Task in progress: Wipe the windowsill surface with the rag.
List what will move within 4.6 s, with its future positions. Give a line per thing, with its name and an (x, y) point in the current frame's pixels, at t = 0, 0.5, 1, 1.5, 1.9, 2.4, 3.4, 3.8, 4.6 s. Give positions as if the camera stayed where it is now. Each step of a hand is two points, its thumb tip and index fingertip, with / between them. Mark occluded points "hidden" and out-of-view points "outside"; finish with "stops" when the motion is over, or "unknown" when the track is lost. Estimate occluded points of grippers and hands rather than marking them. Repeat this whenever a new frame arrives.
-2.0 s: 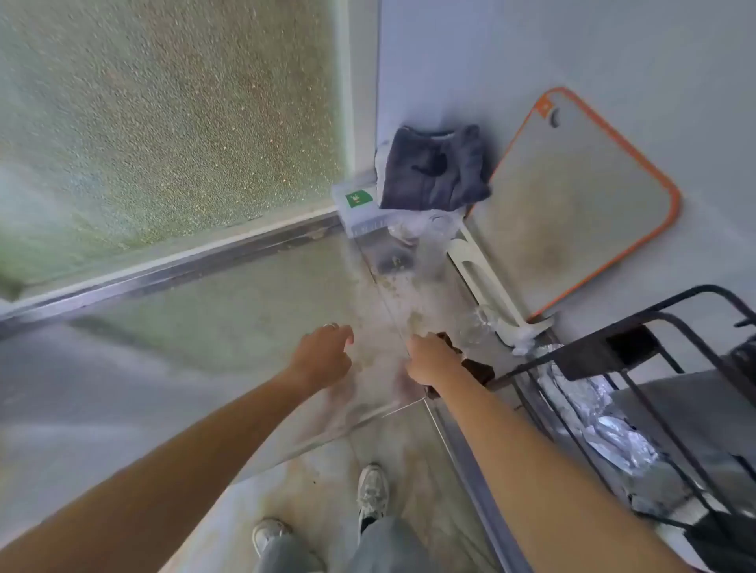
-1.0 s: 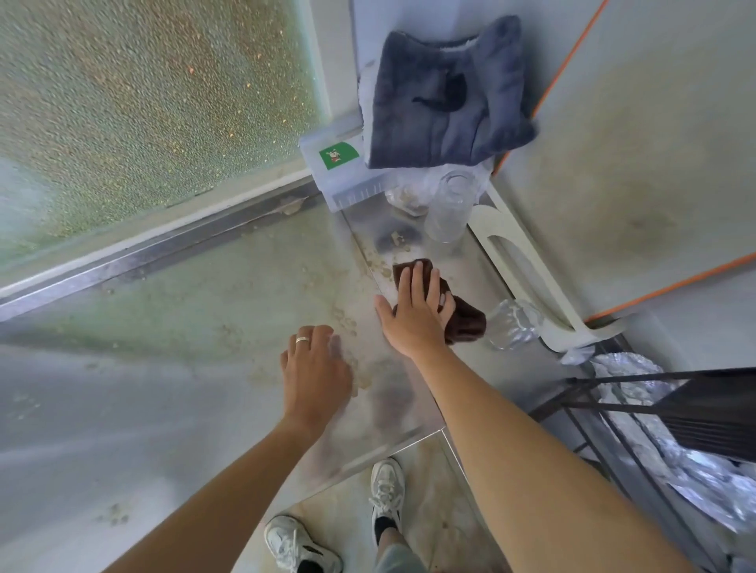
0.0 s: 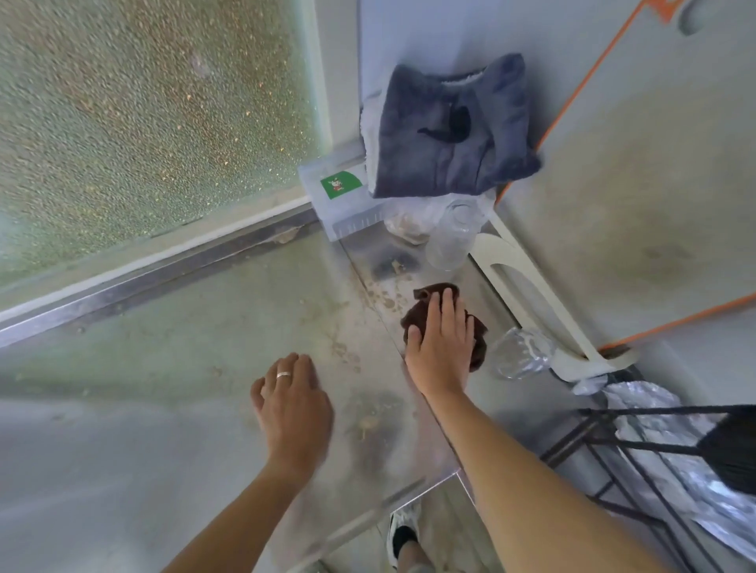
dark brown rag: (444, 325) (395, 279) (395, 345) (414, 309) (389, 305) (438, 421) (419, 376) (361, 424) (310, 447)
left hand: (307, 394)/(312, 376) (308, 377)/(311, 373) (307, 389)/(309, 374) (305, 390)/(309, 378) (304, 389)/(308, 380) (314, 429)/(316, 405) (310, 435)/(315, 411) (287, 461)/(292, 426) (245, 418)/(265, 391)
right hand: (418, 327)/(439, 297) (382, 292)/(367, 262) (387, 362)/(374, 334) (392, 322)/(400, 285) (376, 322)/(367, 288) (442, 434)/(449, 413) (406, 394)/(400, 362) (337, 448)/(334, 405) (327, 429)/(325, 415)

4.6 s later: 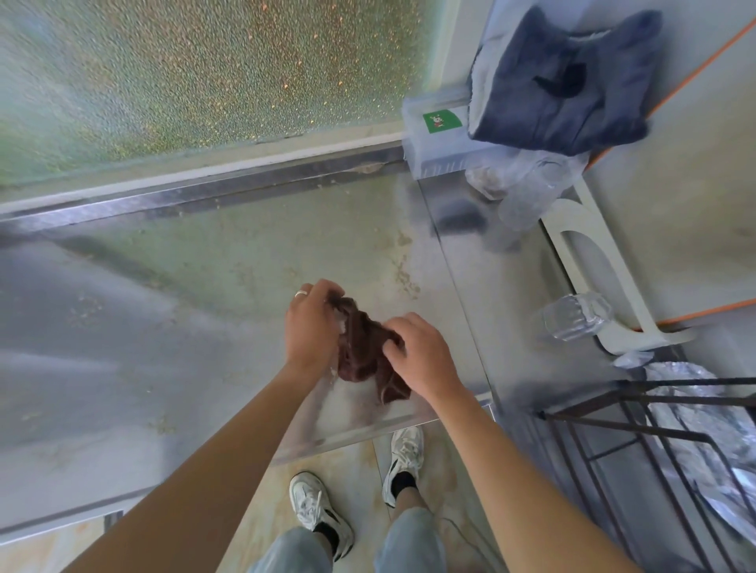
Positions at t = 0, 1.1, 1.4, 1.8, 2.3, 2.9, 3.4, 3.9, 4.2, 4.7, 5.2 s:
dark brown rag: (369, 348) (415, 304) (387, 301) (405, 293) (405, 327) (444, 323) (416, 268) (401, 285) (450, 328) (449, 303) (385, 259)
left hand: (319, 310)/(339, 293) (398, 305)/(386, 311) (378, 267)/(368, 276) (386, 266)/(384, 285) (333, 303)/(341, 299) (339, 288)/(346, 279) (336, 279)/(343, 271) (336, 280)/(345, 273) (351, 296)/(356, 274) (314, 302)/(317, 284) (292, 296)/(300, 284)
right hand: (386, 338)/(384, 328) (427, 251)/(420, 243) (394, 289)/(402, 302) (416, 233)/(425, 260) (376, 355)/(370, 324) (411, 304)/(439, 272) (385, 248)/(405, 219) (362, 276)/(366, 265) (434, 302)/(443, 291) (427, 280)/(445, 255) (353, 241)/(361, 214)

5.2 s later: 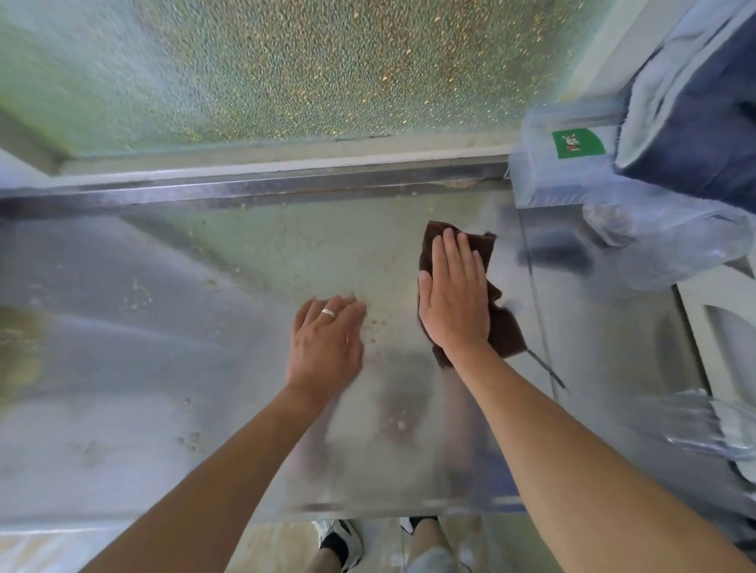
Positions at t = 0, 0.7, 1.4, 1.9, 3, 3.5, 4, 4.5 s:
dark brown rag: (464, 298) (417, 410) (377, 341) (414, 386) (472, 238) (458, 235) (458, 241) (415, 238)
left hand: (350, 326)/(360, 311) (308, 354)/(320, 335) (286, 365)/(293, 347) (306, 362)/(319, 333) (383, 255)/(393, 231) (365, 262)/(375, 237) (351, 238)/(360, 225) (350, 239)/(361, 224)
right hand: (429, 270)/(444, 238) (382, 387)/(393, 346) (345, 316)/(364, 282) (395, 348)/(410, 325) (452, 206)/(459, 186) (430, 207)/(432, 191) (444, 205)/(455, 188) (386, 217)/(379, 199)

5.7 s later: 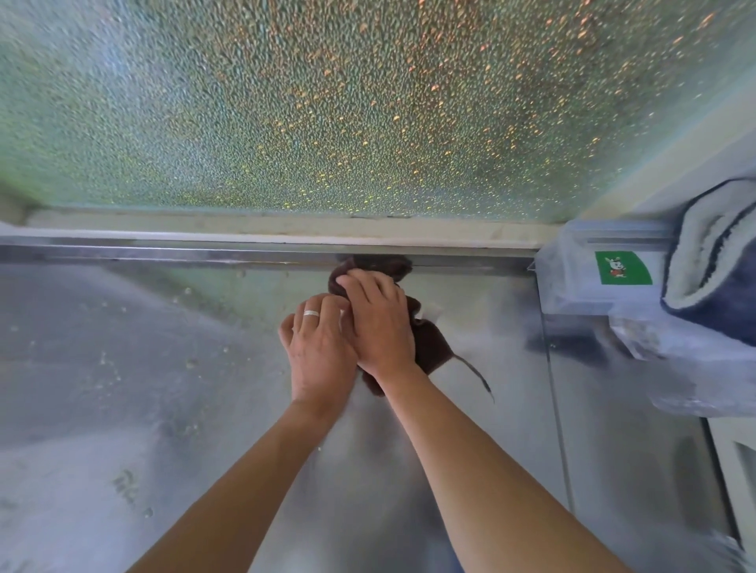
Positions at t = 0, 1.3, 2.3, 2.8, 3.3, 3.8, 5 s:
dark brown rag: (387, 327) (330, 333) (258, 398) (354, 422) (335, 490) (160, 494) (343, 329)
left hand: (336, 319)/(344, 315) (238, 343)/(251, 313) (155, 424)/(162, 392) (156, 459)/(163, 425) (167, 496)/(178, 459) (51, 523)/(59, 494) (244, 354)/(250, 327)
right hand: (348, 306)/(346, 283) (286, 311)/(301, 273) (223, 380)/(235, 336) (332, 402)/(336, 359) (314, 463)/(332, 418) (124, 480)/(150, 426) (316, 308)/(323, 276)

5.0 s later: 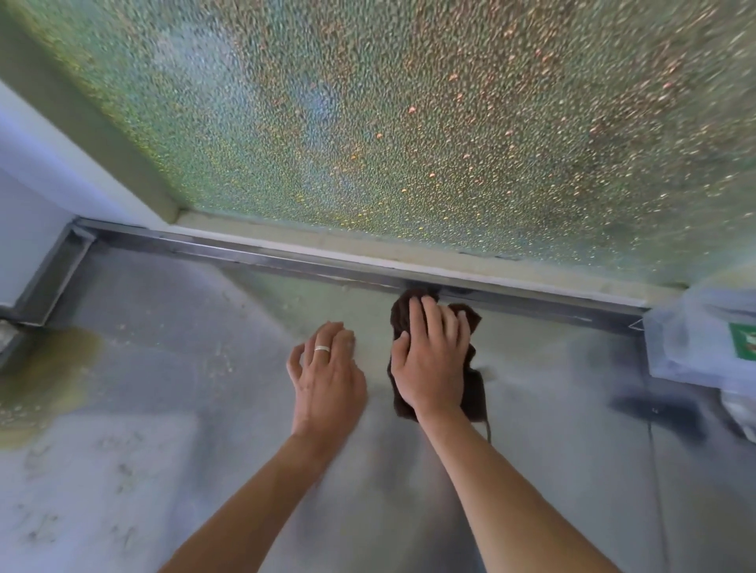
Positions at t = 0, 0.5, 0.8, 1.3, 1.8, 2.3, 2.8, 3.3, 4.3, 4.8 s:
dark brown rag: (436, 358) (370, 333) (318, 323) (264, 385) (376, 399) (282, 412) (302, 393) (293, 396) (291, 319) (312, 367)
left hand: (343, 367)/(351, 343) (306, 343)/(312, 323) (245, 348)/(248, 326) (178, 396)/(191, 369) (213, 404)/(224, 375) (220, 385)/(229, 363) (278, 377)/(285, 345) (264, 383)/(273, 335) (181, 319)/(187, 284) (278, 378)/(275, 355)
right hand: (413, 334)/(422, 303) (342, 315)/(343, 287) (286, 309)/(290, 280) (230, 372)/(232, 335) (365, 367)/(385, 342) (247, 378)/(244, 366) (334, 360)/(311, 331) (323, 357)/(321, 361) (403, 252)/(390, 269) (337, 341)/(353, 329)

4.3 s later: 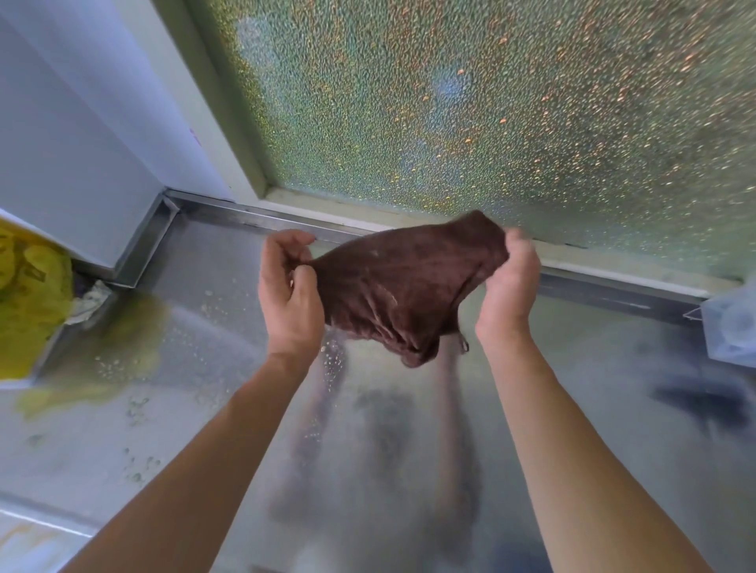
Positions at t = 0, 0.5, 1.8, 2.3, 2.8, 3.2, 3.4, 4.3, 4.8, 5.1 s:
dark brown rag: (405, 284) (394, 337) (351, 294) (443, 322) (511, 269) (456, 247) (395, 232) (471, 275) (451, 267) (483, 287)
left hand: (304, 279)/(314, 247) (362, 346)/(356, 325) (314, 329)/(329, 310) (401, 324)/(418, 310) (435, 320)/(443, 309) (375, 302)/(378, 289) (348, 298)/(351, 291) (376, 312)/(384, 302) (407, 311)/(409, 296) (417, 308)/(418, 300)
right hand: (510, 228)/(499, 242) (419, 314)/(431, 304) (342, 284)/(335, 257) (452, 302)/(464, 279) (504, 262)/(515, 240) (439, 257)/(448, 228) (384, 243)/(391, 214) (470, 288)/(493, 246) (464, 271)/(453, 233) (486, 302)/(499, 267)

